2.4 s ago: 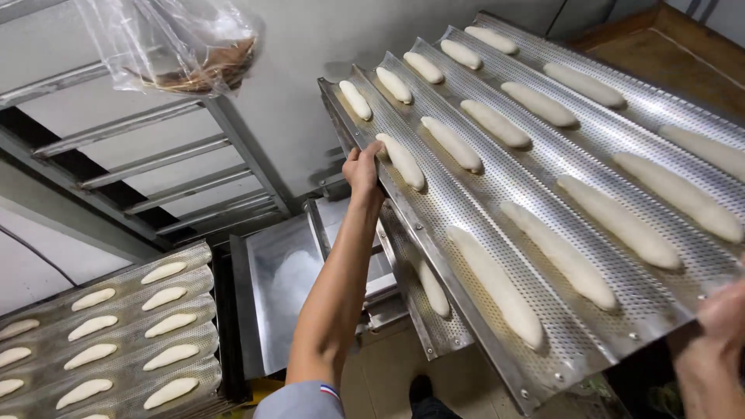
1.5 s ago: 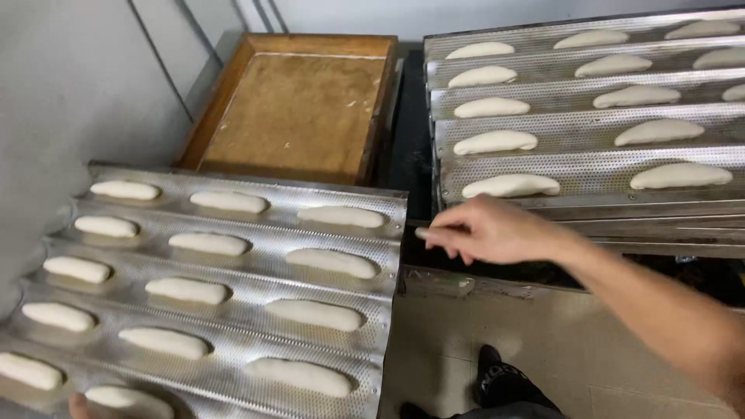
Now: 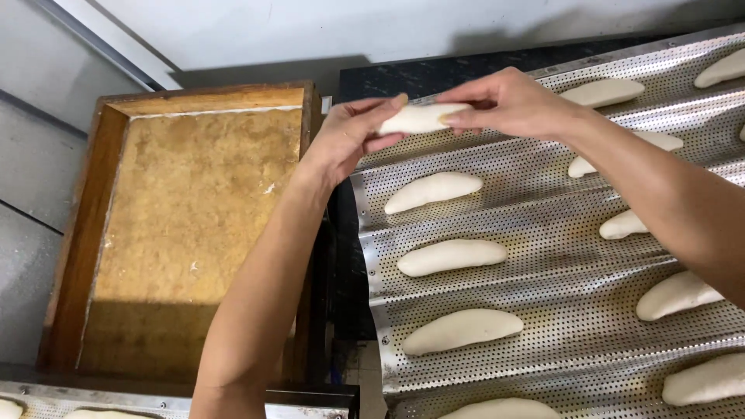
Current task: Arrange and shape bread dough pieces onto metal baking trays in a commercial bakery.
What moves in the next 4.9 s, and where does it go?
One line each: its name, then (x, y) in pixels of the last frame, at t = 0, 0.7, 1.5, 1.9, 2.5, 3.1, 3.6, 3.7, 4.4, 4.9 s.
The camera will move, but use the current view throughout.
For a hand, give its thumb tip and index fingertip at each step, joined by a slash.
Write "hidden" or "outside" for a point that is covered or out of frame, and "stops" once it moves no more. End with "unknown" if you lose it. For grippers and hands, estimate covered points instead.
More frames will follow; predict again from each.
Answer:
oblong bread dough piece: (421, 118) (402, 116) stops
oblong bread dough piece: (433, 191) (433, 174) (429, 154) (451, 150) (435, 145) stops
oblong bread dough piece: (452, 256) (452, 256) (452, 256) (452, 256) (422, 207) (458, 192) (456, 211) (457, 210) (451, 195) (451, 195)
oblong bread dough piece: (462, 331) (462, 331) (462, 331) (462, 331) (462, 331) (462, 331) (462, 331) (462, 331) (469, 259) (467, 246)
left hand: (396, 103)/(401, 99) (393, 140)/(392, 143) (403, 142)/(411, 135) (401, 166)/(401, 154) (410, 187)/(414, 190) (422, 184)/(429, 173) (404, 219)/(398, 205) (404, 217)/(403, 205) (460, 251)/(459, 255) (432, 248)/(435, 232)
right hand: (454, 119)/(440, 98) (432, 187)/(421, 165) (471, 156)/(455, 135) (512, 151)/(500, 136) (427, 224)/(421, 211) (483, 196)/(464, 175) (519, 218)/(514, 201) (518, 218)/(513, 202) (488, 287)/(478, 245) (523, 251)/(507, 231)

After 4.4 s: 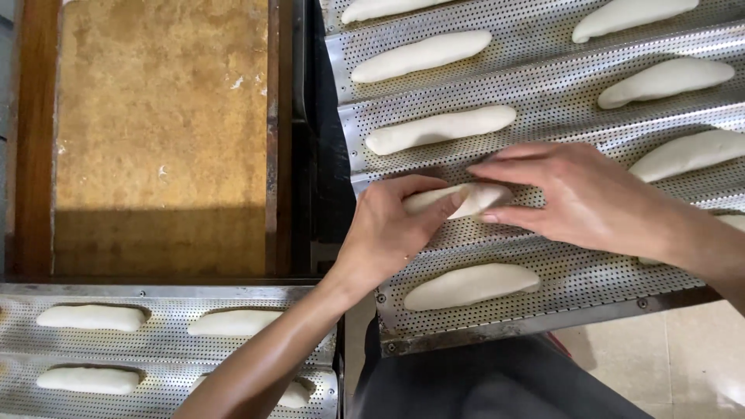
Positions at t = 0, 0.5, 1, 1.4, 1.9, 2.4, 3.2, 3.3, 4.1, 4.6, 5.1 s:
oblong bread dough piece: (462, 199) (460, 185) (459, 190) (425, 219) stops
oblong bread dough piece: (471, 285) (471, 285) (471, 285) (439, 260) (461, 248) (475, 226) (431, 296) stops
oblong bread dough piece: (631, 15) (631, 15) (631, 15) (631, 15) (631, 15) (631, 15) (631, 15) (631, 15) (631, 15) (631, 15) outside
left hand: (454, 193)/(451, 196) (421, 194)/(424, 173) (393, 203)/(383, 189) (402, 216)/(401, 200) (453, 260)/(444, 240) (440, 247)/(442, 212) (411, 273)/(392, 231) (455, 208)/(446, 173) outside outside outside
right hand: (484, 229)/(472, 183) (524, 186)/(505, 163) (535, 193)/(532, 170) (455, 275)/(442, 243) (485, 266)/(464, 222) (526, 235)/(505, 200) (582, 59)/(567, 31) (569, 18)/outside outside outside (600, 29)/(589, 13)

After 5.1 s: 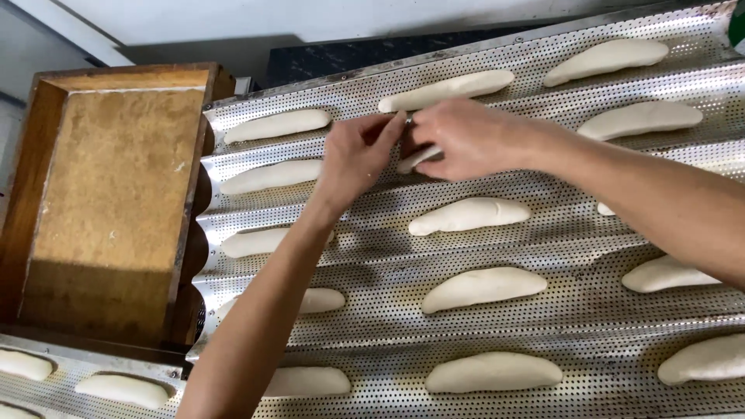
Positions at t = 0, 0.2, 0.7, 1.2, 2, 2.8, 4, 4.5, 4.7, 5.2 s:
oblong bread dough piece: (421, 158) (440, 146) (448, 130) (447, 138) (436, 134) stops
oblong bread dough piece: (469, 215) (469, 215) (469, 215) (469, 215) (471, 196) (450, 195) (449, 180) stops
oblong bread dough piece: (484, 287) (484, 287) (484, 287) (484, 287) (484, 287) (484, 287) (467, 241) (465, 244) (386, 337) (386, 337)
oblong bread dough piece: (494, 372) (494, 372) (494, 372) (494, 372) (494, 372) (494, 372) (494, 372) (494, 372) (494, 372) (480, 282)
left hand: (401, 119)/(404, 119) (429, 116)/(444, 137) (410, 125)/(411, 115) (392, 149)/(386, 137) (461, 175)/(460, 197) (404, 200)/(401, 186) (439, 232)/(448, 216) (409, 247)/(403, 231) (418, 260)/(414, 241) (479, 286)/(472, 267)
right hand: (422, 175)/(421, 160) (450, 162)/(432, 121) (475, 123)/(464, 108) (512, 134)/(509, 116) (492, 220)/(479, 175) (524, 197)/(525, 172) (520, 255)/(504, 222) (556, 253)/(556, 232) (513, 294)/(507, 261) (514, 322)/(497, 276)

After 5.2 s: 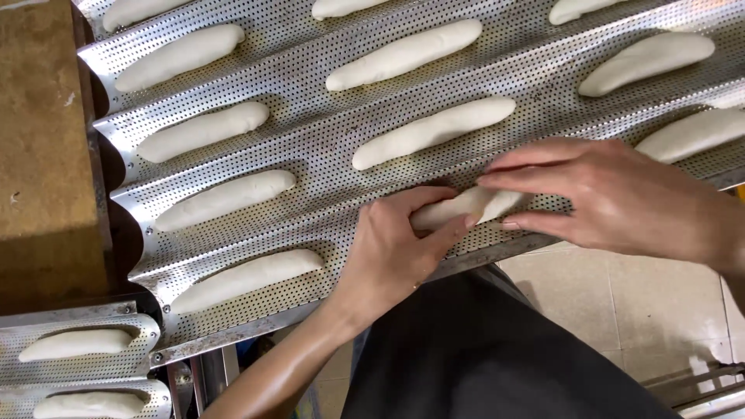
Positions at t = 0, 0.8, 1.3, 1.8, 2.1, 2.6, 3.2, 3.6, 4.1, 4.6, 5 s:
oblong bread dough piece: (468, 207) (477, 209) outside stops
oblong bread dough piece: (536, 0) (536, 0) (536, 0) (536, 0) (536, 0) (536, 0) (536, 0) outside outside outside outside
left hand: (469, 212)/(456, 193) (388, 230)/(385, 212) (371, 231)/(362, 207) outside outside outside outside outside/(434, 35) outside outside (397, 34)/(385, 22)
right hand: (507, 243)/(483, 198) (537, 203)/(532, 171) (526, 25)/outside outside outside outside outside (459, 39)/outside outside outside outside

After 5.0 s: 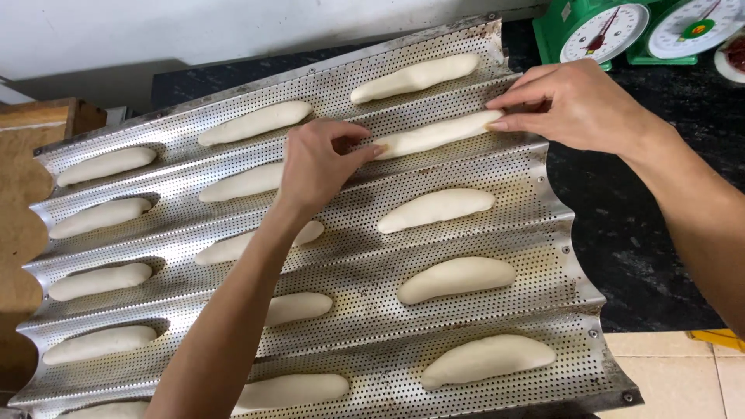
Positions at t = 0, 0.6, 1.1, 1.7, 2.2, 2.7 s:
oblong bread dough piece: (435, 208) (427, 199) (440, 164) (449, 182) (468, 166) (468, 166)
oblong bread dough piece: (456, 278) (456, 278) (456, 278) (456, 278) (438, 256) (446, 234)
left hand: (378, 148)/(371, 139) (413, 172)/(427, 178) (426, 173)/(427, 138) (388, 197)/(381, 186) (427, 236)/(432, 221) (449, 229)/(447, 198)
right hand: (501, 128)/(491, 107) (432, 218)/(428, 199) (484, 191)/(462, 155) (517, 178)/(510, 160) (449, 272)/(445, 253) (504, 250)/(485, 208)

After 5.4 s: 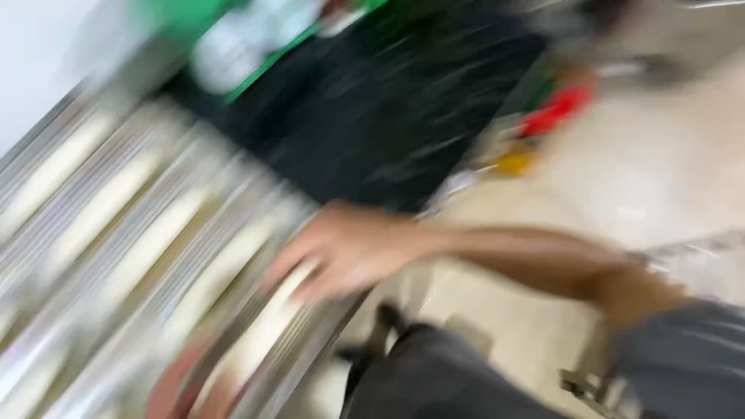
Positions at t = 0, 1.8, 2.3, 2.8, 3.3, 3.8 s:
perforated metal baguette tray: (128, 279) outside hidden hidden hidden hidden
left hand: (217, 382)/(210, 348) outside unknown

